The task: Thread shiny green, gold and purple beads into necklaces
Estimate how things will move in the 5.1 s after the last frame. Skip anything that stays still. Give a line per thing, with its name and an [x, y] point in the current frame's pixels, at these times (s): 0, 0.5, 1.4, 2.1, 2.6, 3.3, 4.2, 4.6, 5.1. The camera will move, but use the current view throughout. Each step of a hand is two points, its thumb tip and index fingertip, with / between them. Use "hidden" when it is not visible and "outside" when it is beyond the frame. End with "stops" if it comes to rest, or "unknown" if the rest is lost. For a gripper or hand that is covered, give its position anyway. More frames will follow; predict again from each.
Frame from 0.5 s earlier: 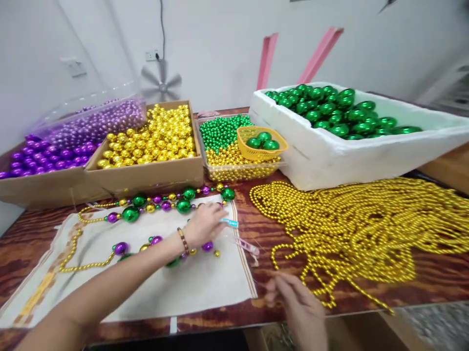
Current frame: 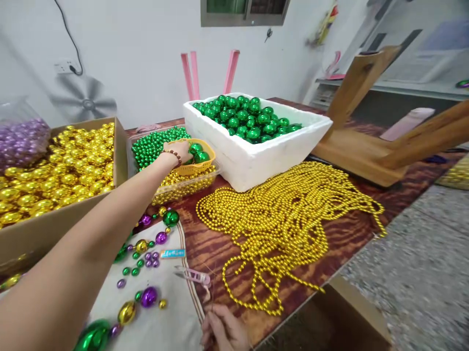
long beading needle: hidden hidden [146, 313] [130, 341] [131, 338] [129, 342] [132, 345] [166, 290] [175, 285]
large green bead: [195, 150] [179, 157] [91, 326] [99, 297] [96, 297] [101, 295] [108, 336] [162, 329] [178, 318]
left hand: [194, 158]/[192, 152] [176, 144]/[179, 144] [85, 322]/[101, 293] [85, 289]/[103, 283] [80, 292]/[98, 282] [85, 285]/[103, 284] [103, 347]/[110, 304] outside/[158, 307] [131, 262]/[137, 262]
right hand: [212, 309]/[202, 312] [216, 306]/[208, 304] outside outside outside outside outside [168, 343]/outside [178, 335]/[178, 346]

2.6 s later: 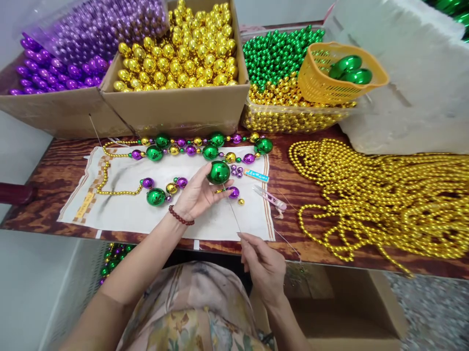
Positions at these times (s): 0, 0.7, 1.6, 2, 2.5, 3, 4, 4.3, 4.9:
long beading needle: [233, 210] [232, 211] [237, 213] [261, 197] [266, 198] [262, 194] [258, 197] [256, 193] [271, 187]
large green bead: [219, 173] [218, 174] [235, 198] [260, 217] [262, 218] [262, 216] [264, 217] [260, 210] [260, 202]
small lilac bead: hidden hidden hidden hidden hidden hidden [248, 171] [259, 183] [266, 190]
left hand: [213, 163]/[218, 165] [210, 162]/[219, 168] [236, 201]/[234, 181] [264, 227]/[264, 202] [227, 166]/[228, 169] [242, 168]/[243, 169] [251, 166]/[258, 163] [262, 181]/[262, 175] [282, 163]/[276, 171]
right hand: [244, 240]/[235, 235] [243, 239]/[235, 235] [241, 223]/[234, 215] [259, 226]/[255, 232] [263, 227]/[259, 232] [264, 227]/[260, 234] [274, 232]/[272, 241] [268, 223]/[265, 231] [265, 199]/[261, 191]

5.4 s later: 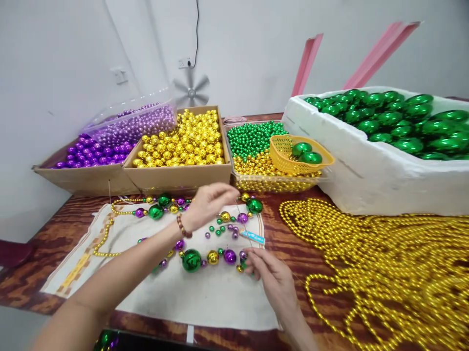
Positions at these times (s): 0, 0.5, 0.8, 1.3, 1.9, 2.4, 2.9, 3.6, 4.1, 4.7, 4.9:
long beading needle: [244, 229] [261, 231] [260, 222] [254, 234] [265, 250] [239, 256] [239, 254] [235, 253] [245, 258] [266, 259] [257, 256]
large green bead: [245, 258] [259, 274] [251, 280] [221, 274] stops
medium gold bead: hidden hidden hidden hidden [227, 179] [225, 213] [226, 219] [225, 228] [244, 262] [271, 276] [260, 276]
left hand: [237, 191]/[238, 195] [221, 156]/[211, 156] [210, 147]/[208, 143] [213, 161]/[214, 155] [224, 176]/[231, 170] [222, 208]/[225, 210] [225, 215]/[228, 209] [223, 228]/[227, 218] [244, 256]/[252, 247] [218, 230]/[219, 232] [219, 232]/[218, 233]
right hand: [251, 253]/[242, 251] [270, 260]/[258, 263] [258, 258]/[248, 256] [259, 266]/[253, 261] [275, 281]/[269, 272] [250, 290]/[242, 287] [249, 287]/[241, 285] [246, 284]/[238, 282] [247, 276]/[241, 277] [271, 292]/[268, 293] [261, 292]/[259, 293]

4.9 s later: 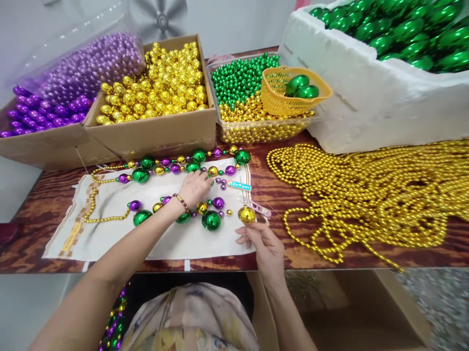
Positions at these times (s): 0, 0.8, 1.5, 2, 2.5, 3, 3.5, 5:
long beading needle: [244, 200] [227, 201] [229, 195] [237, 192] [245, 190] [233, 195] [225, 197] [238, 191]
medium gold bead: [247, 215] [239, 220] [239, 213] [244, 211] [249, 208] [243, 220] [236, 223] [240, 219]
small green bead: hidden [212, 178] [234, 201] [241, 199] [248, 197] [238, 206] [230, 209] [240, 209]
medium purple bead: hidden hidden hidden hidden [91, 87] [213, 172] [212, 171] [238, 198]
left hand: [208, 186]/[208, 187] [211, 174]/[217, 171] [227, 193]/[232, 182] unknown

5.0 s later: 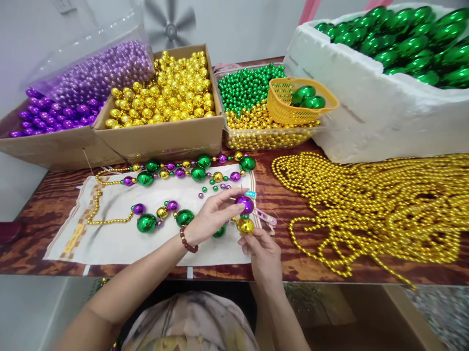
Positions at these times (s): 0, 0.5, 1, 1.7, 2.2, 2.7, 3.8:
long beading needle: [243, 198] [252, 201] [251, 205] [255, 189] [242, 186] [240, 190] hidden
medium gold bead: [245, 226] [255, 230] [257, 232] [260, 225] [259, 223] [256, 224] [253, 228]
small green bead: [245, 216] [253, 222] [255, 218] [258, 213] [252, 209] [249, 209] [254, 213]
medium purple bead: [245, 205] [253, 212] [253, 215] [257, 201] [246, 196] [243, 196] [258, 200]
small gold bead: hidden hidden hidden [263, 133] [234, 166] [238, 170] [272, 188]
left hand: [248, 205]/[251, 192] [246, 124]/[252, 127] [245, 120]/[246, 120] [266, 126]/[270, 128] [234, 165]/[238, 161] [244, 169]/[243, 162] [285, 190]/[273, 188]
right hand: [245, 230]/[245, 232] [256, 233]/[254, 238] [261, 235]/[254, 240] [265, 233]/[259, 238] [264, 234]/[262, 241] [267, 235]/[261, 242] [254, 234]/[253, 241]

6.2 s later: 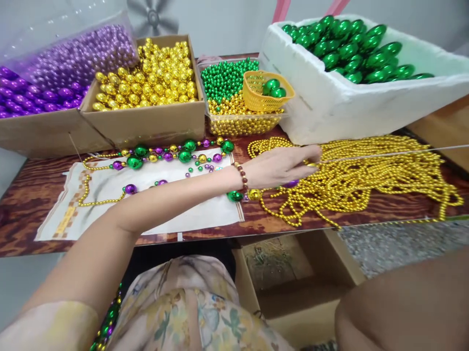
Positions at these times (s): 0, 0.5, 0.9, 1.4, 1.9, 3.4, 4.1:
long beading needle: hidden hidden hidden [346, 81] [324, 89] [313, 146] [232, 192]
unfinished bead necklace: [220, 197] [186, 192] [174, 192] [174, 199] [173, 199] [172, 207] [171, 209]
medium gold bead: [255, 194] [247, 187] [216, 181] stops
small green bead: hidden [242, 180] [224, 183] [207, 187] stops
medium purple bead: [291, 182] [237, 173] [204, 175] [202, 188] stops
medium gold bead: hidden [200, 195] [205, 212] stops
left hand: [315, 167]/[313, 171] [237, 166]/[240, 166] [204, 172]/[208, 169] [198, 184]/[201, 183] [194, 185]/[197, 187] [200, 189]/[199, 188] [178, 179]/[179, 179]

